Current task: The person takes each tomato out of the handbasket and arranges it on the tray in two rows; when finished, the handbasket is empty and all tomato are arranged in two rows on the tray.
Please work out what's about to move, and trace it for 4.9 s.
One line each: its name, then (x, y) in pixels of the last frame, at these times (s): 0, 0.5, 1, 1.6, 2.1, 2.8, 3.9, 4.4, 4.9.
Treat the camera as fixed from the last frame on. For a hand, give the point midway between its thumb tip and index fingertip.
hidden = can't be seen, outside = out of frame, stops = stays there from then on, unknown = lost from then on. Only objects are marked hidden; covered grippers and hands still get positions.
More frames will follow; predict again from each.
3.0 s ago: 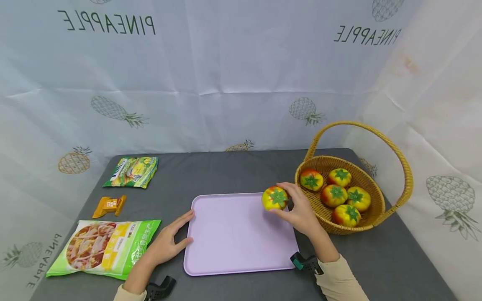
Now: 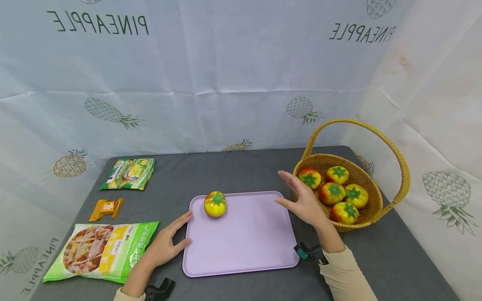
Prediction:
yellow-red tomato: (331, 193) (331, 193) (331, 193) (330, 194) (331, 193) (331, 188) (280, 194) (253, 201) (244, 202)
right hand: (278, 188) (319, 184) (335, 186) (335, 191) (335, 191) (332, 186) (279, 194) (252, 201) (243, 201)

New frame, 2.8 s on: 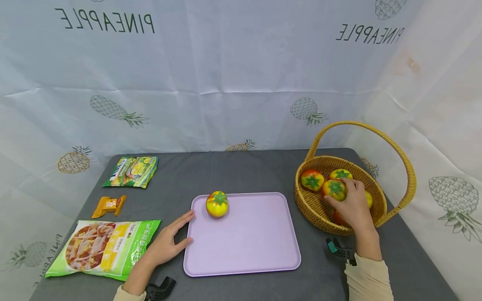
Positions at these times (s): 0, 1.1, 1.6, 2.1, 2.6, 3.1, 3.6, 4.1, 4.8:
yellow-red tomato: (334, 191) (283, 195) (256, 202) (247, 202) stops
right hand: (336, 188) (282, 196) (254, 201) (245, 201) (243, 200) (244, 199) (251, 197) (279, 193) (335, 196)

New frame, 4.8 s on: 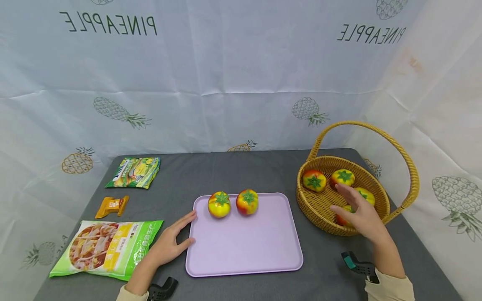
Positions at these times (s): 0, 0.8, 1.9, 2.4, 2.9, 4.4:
yellow-red tomato: (346, 217) (347, 217) (343, 216) (339, 205) (317, 194) (271, 201)
right hand: (337, 196) (343, 203) (339, 215) (337, 203) (315, 190) (268, 199)

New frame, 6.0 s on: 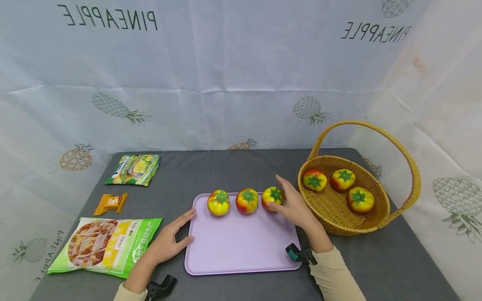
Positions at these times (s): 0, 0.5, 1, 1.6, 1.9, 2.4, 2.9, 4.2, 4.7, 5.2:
yellow-red tomato: (315, 181) (315, 181) (315, 181) (314, 180) (314, 180) (317, 178) (314, 174) (237, 225) (217, 238) (215, 239)
right hand: (272, 191) (290, 178) (319, 165) (314, 178) (315, 179) (317, 176) (315, 171) (235, 225) (214, 239) (214, 239)

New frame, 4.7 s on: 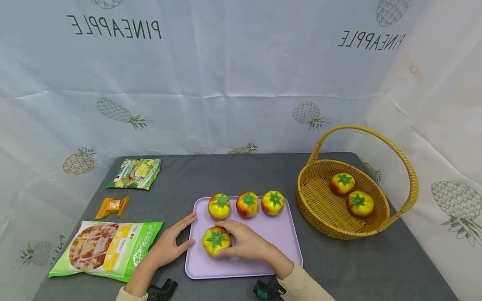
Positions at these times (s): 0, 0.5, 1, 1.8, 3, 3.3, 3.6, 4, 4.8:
yellow-red tomato: (360, 204) (360, 204) (360, 204) (360, 204) (360, 204) (358, 200) (359, 200) (358, 200) (347, 197)
right hand: (214, 242) (215, 242) (215, 241) (238, 227) (343, 188) (350, 190) (356, 194) (361, 199) (349, 195)

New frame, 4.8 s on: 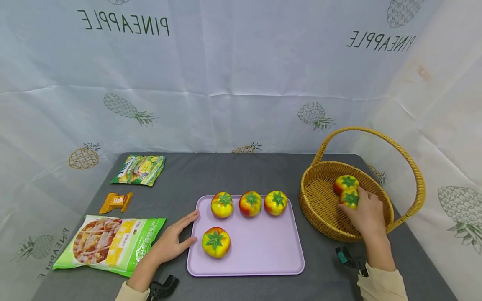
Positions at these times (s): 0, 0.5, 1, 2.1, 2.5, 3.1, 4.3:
yellow-red tomato: (352, 199) (330, 195) (293, 210) (251, 239) (251, 240) (248, 242) (248, 243)
right hand: (353, 197) (330, 193) (291, 210) (246, 241) (246, 240) (244, 242) (310, 183)

